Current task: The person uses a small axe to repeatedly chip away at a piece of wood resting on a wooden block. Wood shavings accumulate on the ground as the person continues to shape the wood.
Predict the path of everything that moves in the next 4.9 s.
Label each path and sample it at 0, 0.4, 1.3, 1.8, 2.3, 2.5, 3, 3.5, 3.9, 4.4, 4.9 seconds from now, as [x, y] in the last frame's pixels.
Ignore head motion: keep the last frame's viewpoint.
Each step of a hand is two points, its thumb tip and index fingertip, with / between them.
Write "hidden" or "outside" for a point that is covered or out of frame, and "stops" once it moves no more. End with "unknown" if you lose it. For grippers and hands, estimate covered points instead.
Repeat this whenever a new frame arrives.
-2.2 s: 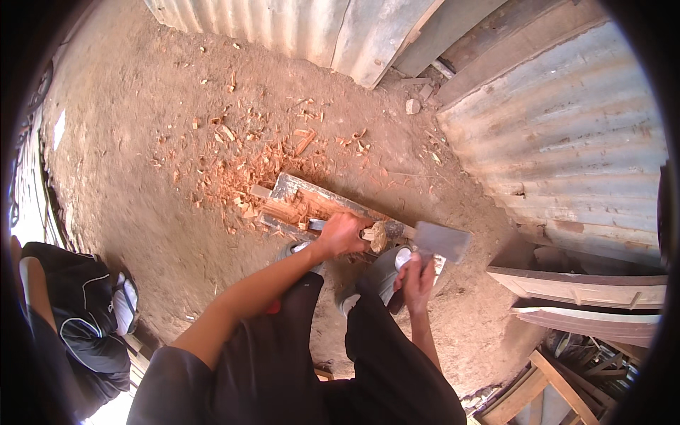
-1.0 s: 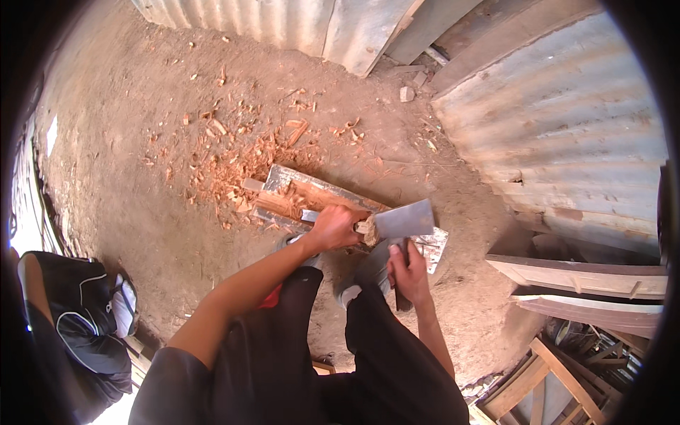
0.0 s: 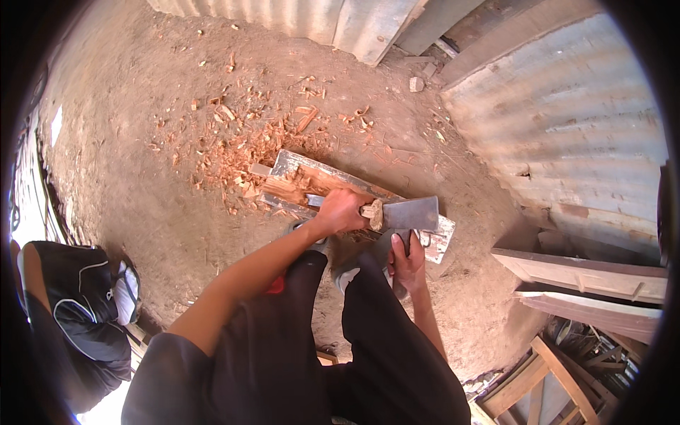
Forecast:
small axe with dark handle: [408, 220] [406, 223] [429, 219] [404, 217] [416, 220] [396, 213] [451, 220] [462, 233] [458, 244] [465, 258] [467, 262]
chisel with frayed wooden handle: [346, 208] [344, 207] [341, 207] [340, 208] [336, 210] [332, 203] [340, 215] [229, 161] [250, 158] [334, 200] [375, 224]
left hand: [363, 223]/[370, 201] [363, 220]/[367, 204] [358, 220]/[362, 202] [358, 221]/[369, 202] [350, 220]/[369, 198] [350, 214]/[362, 195] [355, 226]/[372, 202] [244, 165]/[233, 173] [266, 160]/[256, 165] [351, 213]/[356, 194] [383, 240]/[387, 231]
right hand: [400, 236]/[399, 239] [399, 237]/[398, 243] [411, 232]/[408, 235] [397, 234]/[398, 237] [402, 237]/[400, 244] [389, 233]/[393, 235] [434, 235]/[441, 233] [445, 234]/[452, 235] [442, 247]/[448, 248] [446, 259]/[453, 255] [452, 269]/[449, 263]

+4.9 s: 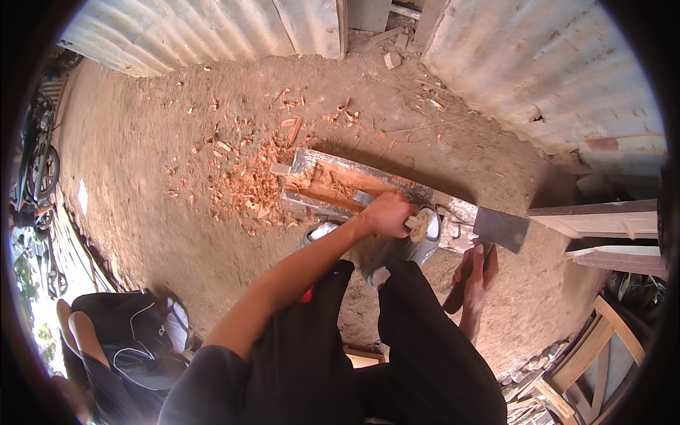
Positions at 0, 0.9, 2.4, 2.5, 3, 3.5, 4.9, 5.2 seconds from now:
small axe with dark handle: [495, 235] [452, 232] [464, 234] [454, 232] [453, 236] [465, 233] [450, 229] [447, 230]
chisel with frayed wooden handle: [393, 214] [371, 204] [393, 207] [392, 207] [390, 204] stops
left hand: [404, 228]/[407, 218] [383, 219]/[392, 205] [402, 219]/[405, 209] stops
right hand: [479, 246]/[477, 239] [441, 247]/[437, 249] [439, 241]/[436, 246] [439, 241]/[436, 249] [432, 242]/[431, 250] [446, 240]/[441, 248] [438, 239]/[434, 250] [433, 241]/[432, 249]

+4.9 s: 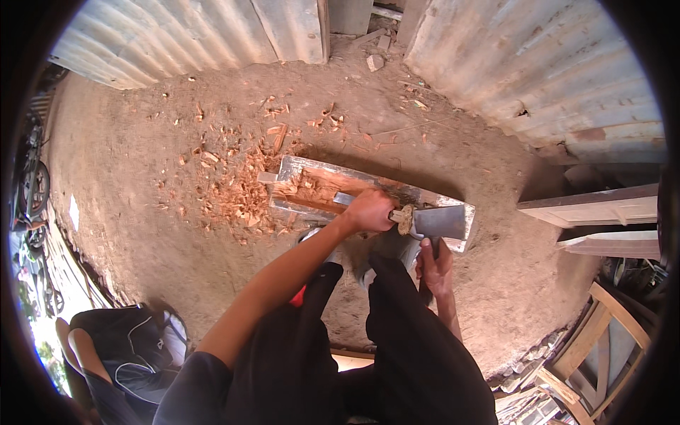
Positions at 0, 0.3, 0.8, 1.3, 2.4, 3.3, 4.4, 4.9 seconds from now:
small axe with dark handle: [438, 227] [435, 229] [435, 229] [453, 226] [430, 225] [454, 222] [451, 218] [426, 218]
left hand: [388, 221]/[388, 211] [390, 217]/[387, 208] [387, 217]/[388, 208] [384, 216]/[385, 207] [384, 214]/[384, 205] stops
right hand: [426, 238]/[423, 249] [421, 241]/[421, 248] [421, 237]/[419, 246] [431, 233]/[427, 241] [424, 234]/[423, 244] [435, 225]/[426, 235] [426, 229]/[426, 239] [414, 228]/[415, 237]

